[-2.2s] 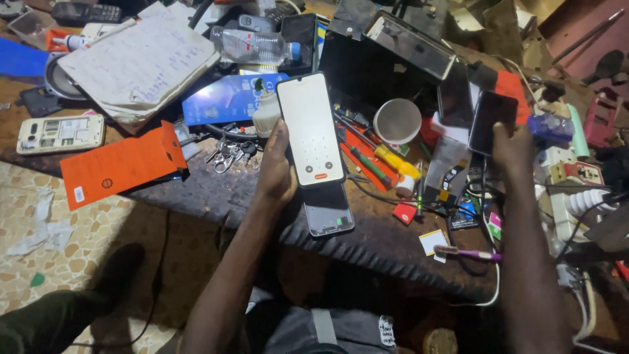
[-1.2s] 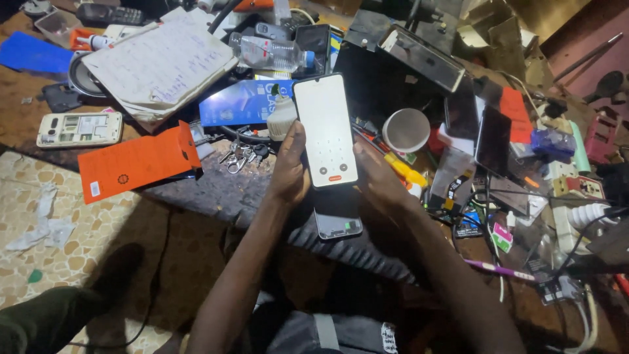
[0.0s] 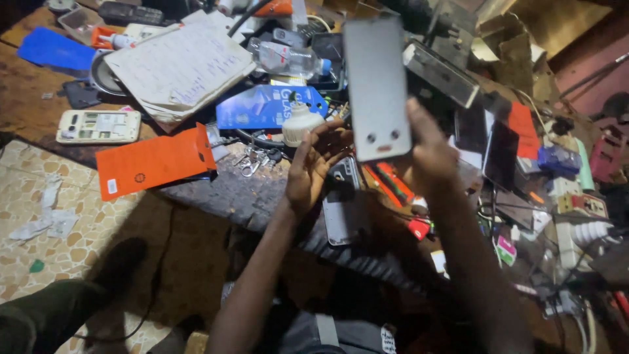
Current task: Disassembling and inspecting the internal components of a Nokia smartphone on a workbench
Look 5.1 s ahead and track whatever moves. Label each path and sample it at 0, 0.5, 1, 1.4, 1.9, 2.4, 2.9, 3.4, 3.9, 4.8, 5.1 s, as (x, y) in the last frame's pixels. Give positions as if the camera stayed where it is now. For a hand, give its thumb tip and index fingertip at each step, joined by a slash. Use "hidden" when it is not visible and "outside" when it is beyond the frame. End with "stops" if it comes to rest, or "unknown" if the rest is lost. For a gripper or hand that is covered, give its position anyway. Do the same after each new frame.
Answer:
smartphone with teardrop-notch display: (377, 88) (341, 144) (346, 146) (358, 150) (355, 147) (354, 147) (347, 159) (352, 161) (346, 151) stops
left hand: (304, 134)/(338, 121) (319, 143)/(347, 132) (321, 143)/(352, 136) (323, 155)/(360, 140) (333, 154)/(364, 150) (331, 138)/(357, 137) (328, 147)/(342, 137) (338, 147)/(349, 134) (310, 139)/(334, 118) (299, 148)/(334, 116) (300, 149)/(333, 117)
right hand: (417, 95)/(387, 105) (370, 159)/(353, 148) (353, 180)/(347, 151) (380, 146)/(346, 157) (377, 149)/(358, 142) (382, 191)/(361, 148) (376, 162)/(367, 170) (378, 162)/(368, 172) (364, 159)/(362, 139) (362, 170)/(353, 143) (346, 185)/(344, 155)

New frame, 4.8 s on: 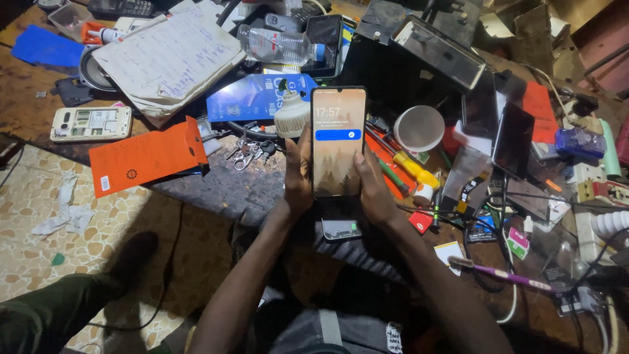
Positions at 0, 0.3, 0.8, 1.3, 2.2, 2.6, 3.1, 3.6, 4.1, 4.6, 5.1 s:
left hand: (282, 141)/(321, 105) (284, 141)/(320, 106) (292, 142)/(327, 107) (296, 150)/(331, 110) (304, 141)/(329, 108) (293, 144)/(326, 109) (298, 146)/(327, 109) (308, 147)/(330, 110) (295, 142)/(325, 106) (300, 145)/(327, 107) (302, 140)/(320, 109)
right hand: (351, 163)/(343, 134) (335, 178)/(332, 147) (339, 172)/(335, 146) (345, 183)/(336, 147) (336, 162)/(335, 154) (345, 184)/(334, 155) (333, 178)/(335, 158) (331, 164)/(337, 159) (335, 196)/(330, 149) (343, 198)/(337, 149) (342, 199)/(334, 148)

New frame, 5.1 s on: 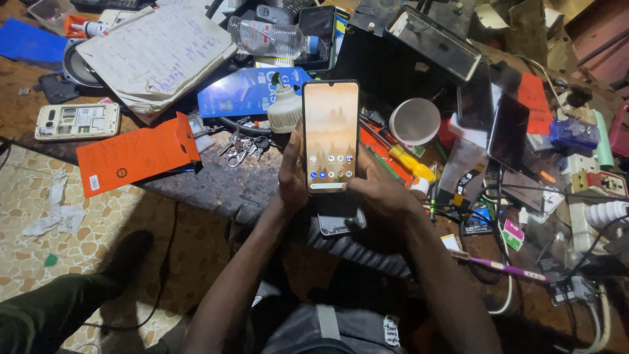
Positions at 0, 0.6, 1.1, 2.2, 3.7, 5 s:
left hand: (297, 135)/(315, 103) (298, 134)/(319, 102) (304, 140)/(323, 104) (306, 144)/(332, 107) (311, 141)/(328, 103) (314, 142)/(326, 102)
right hand: (338, 195)/(330, 143) (334, 175)/(330, 151) (339, 164)/(330, 152) (339, 166)/(333, 157) (335, 163)/(333, 152) (339, 172)/(335, 153)

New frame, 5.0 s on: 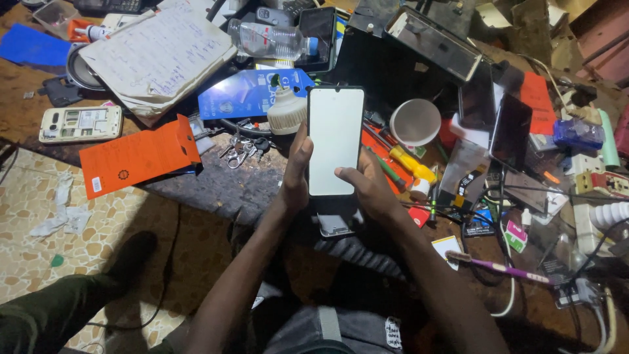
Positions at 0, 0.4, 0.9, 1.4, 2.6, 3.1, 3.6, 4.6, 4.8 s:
left hand: (311, 144)/(324, 103) (310, 146)/(326, 105) (311, 145)/(332, 110) (310, 143)/(330, 112) (304, 141)/(331, 108) (296, 143)/(324, 109) (299, 139)/(321, 103) (305, 142)/(339, 113) (302, 142)/(341, 114)
right hand: (337, 173)/(333, 155) (335, 175)/(333, 157) (338, 146)/(339, 167) (334, 157)/(340, 164) (331, 154)/(341, 162) (322, 187)/(334, 161) (328, 183)/(331, 154) (341, 145)/(328, 156) (334, 147)/(329, 161)

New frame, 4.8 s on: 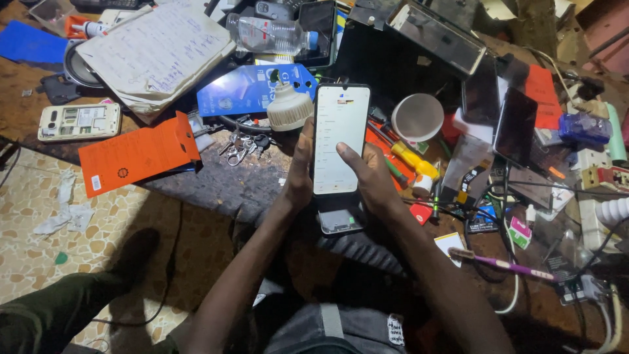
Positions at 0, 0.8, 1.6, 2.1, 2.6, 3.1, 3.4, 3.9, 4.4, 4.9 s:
left hand: (302, 138)/(341, 109) (302, 136)/(332, 102) (299, 143)/(323, 107) (302, 144)/(326, 101) (301, 145)/(329, 106) stops
right hand: (334, 143)/(329, 157) (337, 154)/(332, 151) (355, 152)/(340, 155) (337, 168)/(332, 154) (335, 172)/(331, 153) (335, 169)/(329, 149) (337, 165)/(331, 149) (336, 167)/(328, 150) (347, 148)/(327, 147) (354, 136)/(331, 130)

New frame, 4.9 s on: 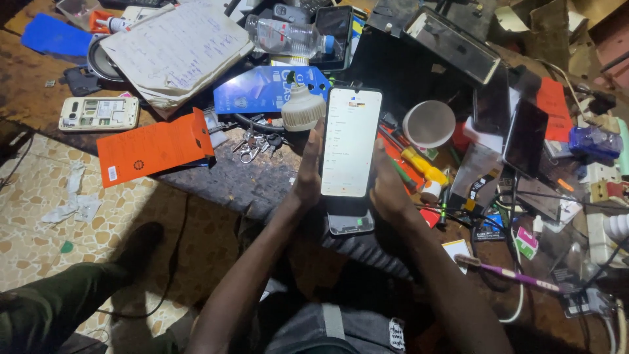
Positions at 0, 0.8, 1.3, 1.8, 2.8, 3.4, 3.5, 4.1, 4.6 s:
left hand: (316, 138)/(344, 106) (325, 141)/(355, 113) (316, 136)/(347, 108) (317, 138)/(345, 106) (337, 131)/(353, 110) (312, 135)/(350, 109) (313, 134)/(350, 109) (310, 134)/(353, 107) (312, 133)/(347, 106)
right hand: (369, 137)/(345, 131) (359, 142)/(339, 157) (351, 155)/(342, 153) (349, 159)/(342, 152) (344, 164)/(340, 151) (341, 169)/(341, 159) (343, 170)/(341, 155) (338, 171)/(340, 162) (341, 178)/(345, 168)

